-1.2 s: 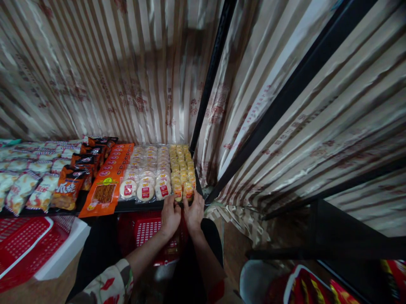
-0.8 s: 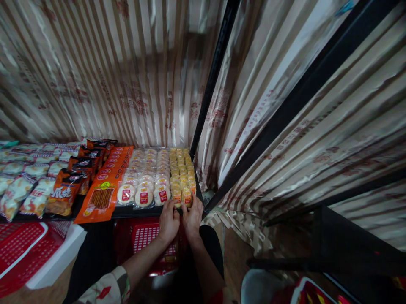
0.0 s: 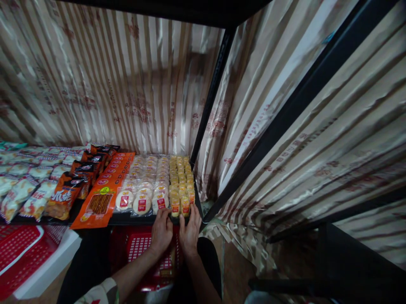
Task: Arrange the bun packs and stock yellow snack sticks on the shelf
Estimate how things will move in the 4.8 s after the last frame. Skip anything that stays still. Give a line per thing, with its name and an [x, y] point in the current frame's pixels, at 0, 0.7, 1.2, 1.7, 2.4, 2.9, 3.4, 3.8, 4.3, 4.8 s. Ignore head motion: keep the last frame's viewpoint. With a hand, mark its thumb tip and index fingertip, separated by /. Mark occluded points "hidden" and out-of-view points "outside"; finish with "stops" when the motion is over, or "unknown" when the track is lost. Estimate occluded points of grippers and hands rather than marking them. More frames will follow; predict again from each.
small yellow snack pack: [175, 208] [175, 208] [174, 207] [175, 204] [174, 201] [175, 185] [183, 165] [192, 156] [195, 159] [195, 161]
left hand: [167, 221]/[173, 212] [168, 219]/[172, 207] [170, 213]/[173, 205] [175, 210]/[173, 203] [173, 208]/[171, 196] [174, 190]/[172, 181] [184, 167]/[183, 161] [191, 158]/[194, 153] [192, 160]/[197, 156] unknown
right hand: [183, 215]/[191, 204] [183, 209]/[193, 199] [185, 207]/[193, 198] [184, 207]/[192, 197] [184, 206]/[193, 196] [182, 203]/[194, 194] stops

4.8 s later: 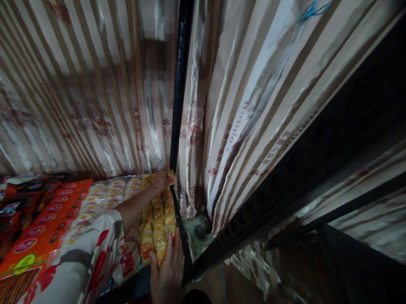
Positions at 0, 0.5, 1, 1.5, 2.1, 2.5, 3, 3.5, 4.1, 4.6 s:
small yellow snack pack: [171, 179] [172, 180] [171, 182] [172, 182] [170, 184] [171, 185] [169, 185] stops

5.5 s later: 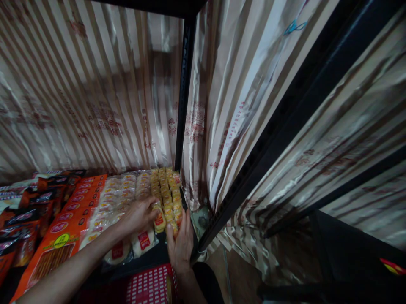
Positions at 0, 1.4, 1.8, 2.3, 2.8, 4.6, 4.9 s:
small yellow snack pack: [159, 219] [175, 185] [177, 178] [180, 177] [180, 176] [180, 180] [180, 181]
left hand: [157, 210]/[159, 204] [175, 178]/[177, 174] [178, 175]/[180, 170] [180, 174]/[182, 173] [180, 173]/[181, 171] [180, 180]/[183, 177] [180, 180]/[181, 177]
right hand: [171, 226]/[184, 212] [172, 200]/[182, 191] [172, 200]/[179, 190] stops

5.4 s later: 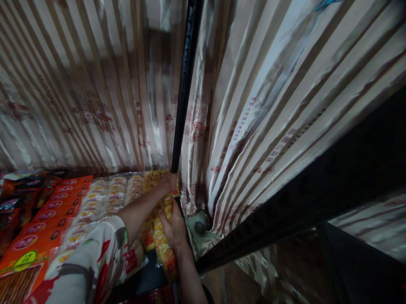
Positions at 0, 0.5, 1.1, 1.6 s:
left hand: [174, 185]/[176, 184] [174, 183]/[176, 182] [174, 181]/[174, 177] [164, 232]/[166, 231]
right hand: [162, 212]/[171, 196] [163, 212]/[172, 197] [163, 211]/[172, 197] [170, 206]/[172, 197]

